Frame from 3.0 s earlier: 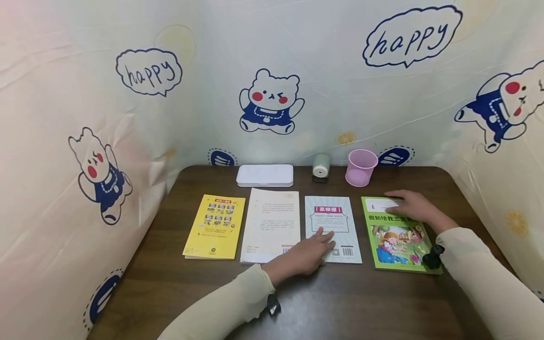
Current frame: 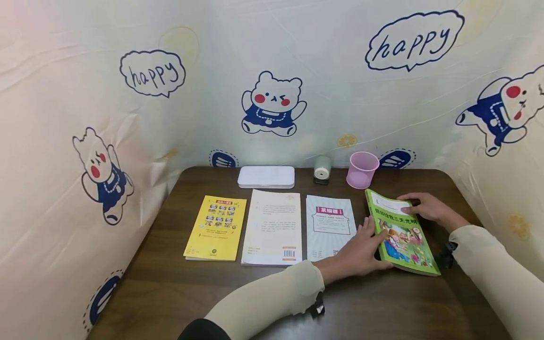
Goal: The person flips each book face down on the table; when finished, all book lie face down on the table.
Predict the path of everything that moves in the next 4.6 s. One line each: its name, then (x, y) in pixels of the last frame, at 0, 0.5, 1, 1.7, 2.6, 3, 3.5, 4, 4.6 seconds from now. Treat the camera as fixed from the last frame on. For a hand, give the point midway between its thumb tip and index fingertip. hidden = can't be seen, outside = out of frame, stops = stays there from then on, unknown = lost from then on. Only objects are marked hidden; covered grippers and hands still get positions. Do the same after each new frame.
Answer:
green paperback book: (400, 233) (394, 228) (388, 223) (383, 220) (375, 215) (380, 217) (381, 219) (386, 225) (395, 231)
left hand: (385, 246) (385, 238) (388, 234) (390, 233) (390, 234) (395, 230) (396, 230) (397, 233) (387, 261)
right hand: (392, 204) (383, 202) (375, 197) (374, 183) (368, 171) (372, 172) (377, 175) (380, 182) (394, 195)

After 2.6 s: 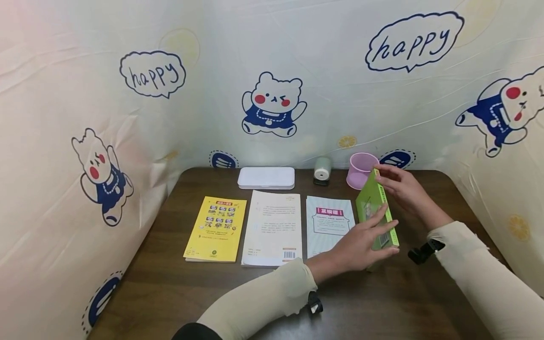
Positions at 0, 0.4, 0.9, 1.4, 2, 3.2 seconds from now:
green paperback book: (376, 216) (380, 217) (381, 220) (386, 226) (395, 232) (397, 233)
left hand: (391, 235) (395, 231) (397, 231) (398, 234) (388, 262) (385, 264)
right hand: (369, 172) (372, 173) (377, 176) (380, 183) (394, 196) (399, 203)

